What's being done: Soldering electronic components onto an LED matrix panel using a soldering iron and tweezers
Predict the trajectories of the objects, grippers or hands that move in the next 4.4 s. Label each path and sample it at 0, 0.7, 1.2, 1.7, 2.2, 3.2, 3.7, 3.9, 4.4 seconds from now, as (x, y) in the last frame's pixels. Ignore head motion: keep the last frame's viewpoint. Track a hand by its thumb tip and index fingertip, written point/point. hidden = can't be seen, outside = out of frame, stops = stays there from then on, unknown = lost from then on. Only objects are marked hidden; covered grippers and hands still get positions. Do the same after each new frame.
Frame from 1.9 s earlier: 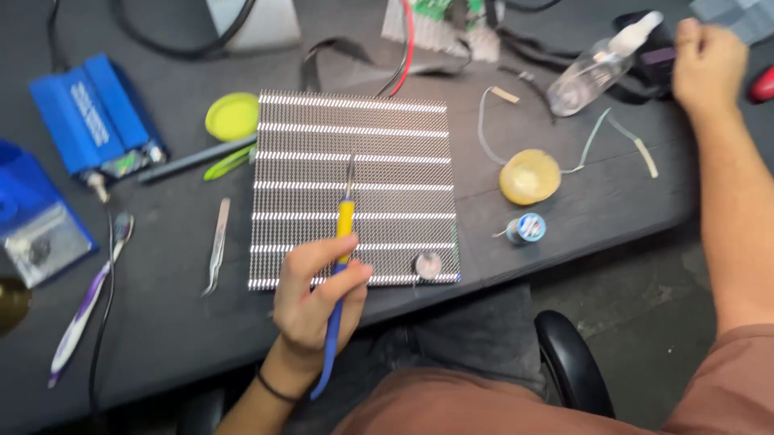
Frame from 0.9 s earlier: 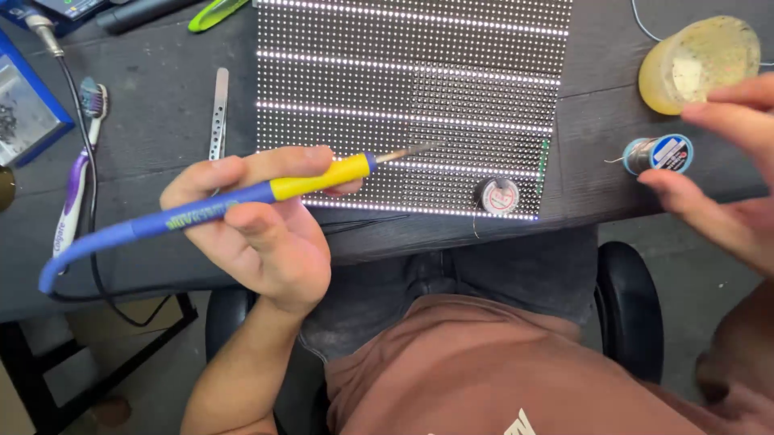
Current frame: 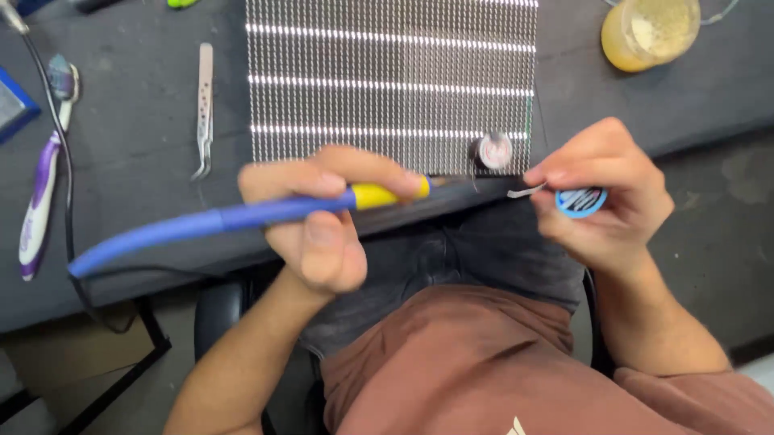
blue and yellow soldering iron: (302, 208) (427, 194) (465, 219) (401, 172) (377, 154) (389, 150) (389, 156) stops
blue spool of solder wire: (579, 197) (556, 228) (558, 265) (564, 204) (551, 215) (548, 213) (547, 218) (547, 218) (568, 213)
left hand: (327, 210)/(327, 188) (478, 213)/(473, 184) (488, 219)/(494, 233) (439, 178)/(409, 145) (382, 155)/(387, 155) (411, 142)/(407, 149) (410, 147)/(406, 154) stops
right hand: (537, 192)/(557, 181) (514, 193)/(505, 184) (516, 238)/(514, 220) (528, 165)/(528, 152) (516, 173)/(516, 160) (510, 170)/(510, 159) (510, 175)/(508, 163) (510, 172)/(510, 160) (530, 163)/(534, 151)

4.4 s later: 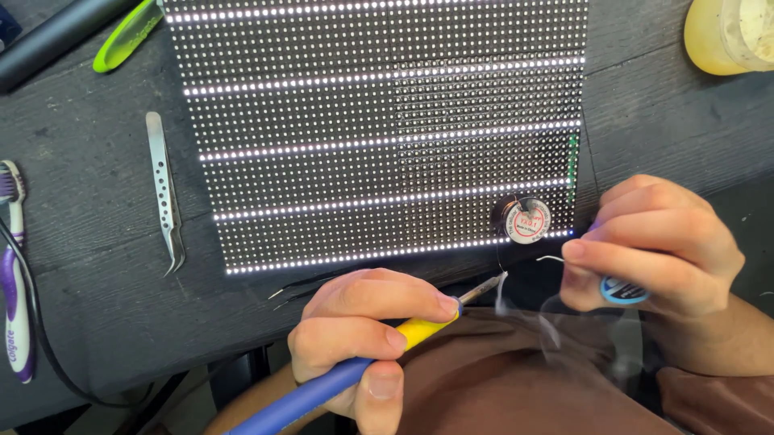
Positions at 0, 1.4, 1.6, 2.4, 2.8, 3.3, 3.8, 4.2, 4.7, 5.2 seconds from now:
blue and yellow soldering iron: (359, 365) (361, 366) (361, 367) outside (291, 419) outside outside (311, 400) (333, 377) (340, 365)
blue spool of solder wire: (619, 285) (693, 142) (675, 143) stops
silver curved tweezers: (162, 195) (162, 195) (162, 195) (162, 195) (162, 195) (111, 260) (402, 319) (689, 377) (625, 319) (605, 317)
left hand: (387, 362)/(386, 345) (387, 366)/(387, 346) (387, 367)/(387, 347) outside/(341, 421) outside/(349, 428) outside (338, 419)/(345, 396) (361, 390)/(362, 360) (365, 379)/(373, 351) (363, 363)/(372, 342)
right hand: (569, 263)/(574, 242) (665, 132)/(682, 96) (673, 234)/(688, 182) (350, 301)/(239, 255) (31, 345)/outside outside outside (628, 341)/(663, 344) (580, 283)/(581, 294) (564, 282)/(554, 288)

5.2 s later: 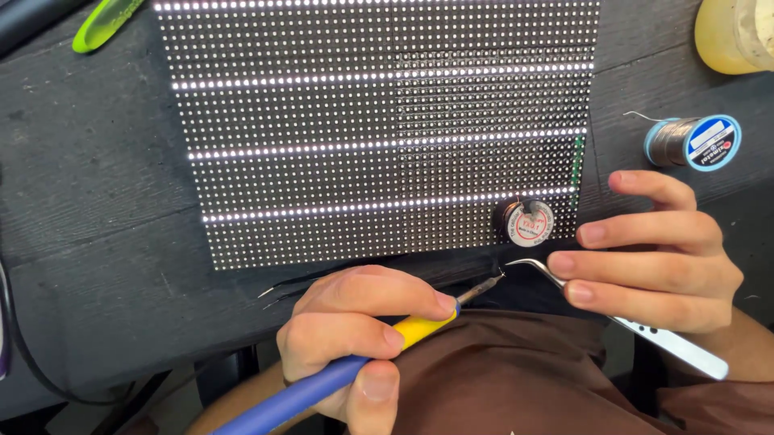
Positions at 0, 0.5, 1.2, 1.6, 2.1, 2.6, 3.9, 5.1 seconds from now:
blue and yellow soldering iron: (354, 364) (361, 359) (366, 356) (367, 356) (363, 354) stops
left hand: (381, 362)/(387, 340) (384, 359)/(390, 337) (394, 357)/(392, 338) (395, 359)/(392, 336) (391, 355)/(390, 335) (391, 350)/(389, 331) (394, 344)/(398, 325) (391, 342)/(396, 328)

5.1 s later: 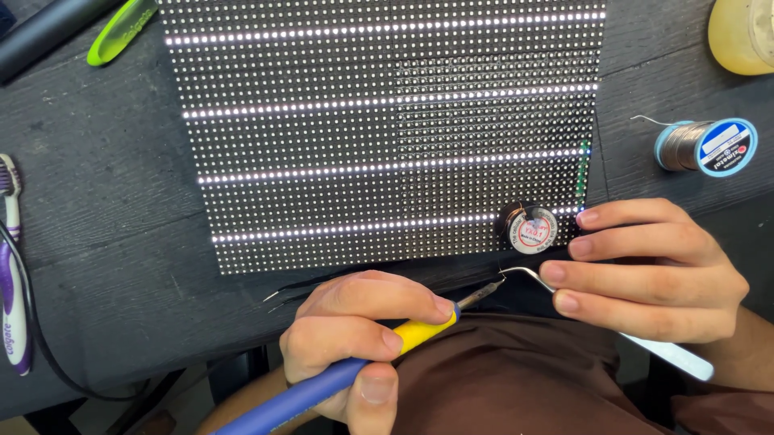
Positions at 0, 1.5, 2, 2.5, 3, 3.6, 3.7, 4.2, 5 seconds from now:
left hand: (377, 361)/(385, 344) (385, 362)/(385, 338) (388, 365)/(388, 339) (386, 365)/(391, 340) (386, 367)/(385, 344) (388, 368)/(389, 343) stops

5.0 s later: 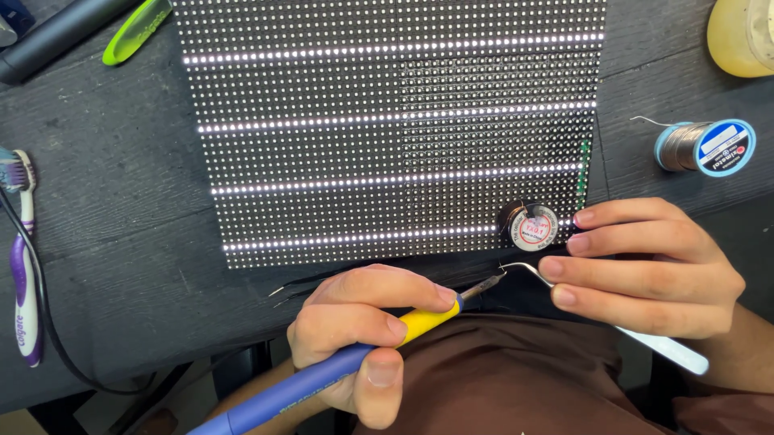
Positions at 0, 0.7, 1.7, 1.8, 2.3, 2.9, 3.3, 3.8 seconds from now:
blue and yellow soldering iron: (357, 354) (354, 357) (355, 359) (354, 359) (354, 360) (355, 361) (352, 363) (349, 371)

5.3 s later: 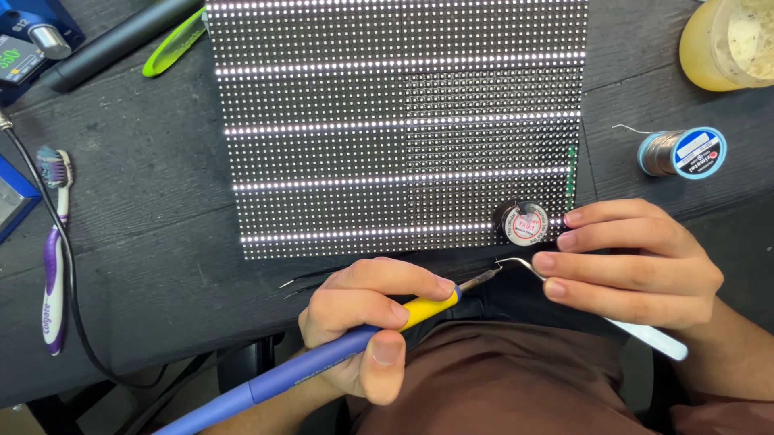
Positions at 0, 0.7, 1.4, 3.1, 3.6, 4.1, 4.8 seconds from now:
blue and yellow soldering iron: (358, 338) (359, 338) (357, 338) hidden outside outside outside
silver curved tweezers: (593, 308) (592, 309) (592, 309) (619, 186) (555, 241) (499, 289) hidden
right hand: (552, 275)/(549, 279) (552, 276)/(548, 279) (554, 276)/(548, 278) (634, 191)/(617, 166) unknown

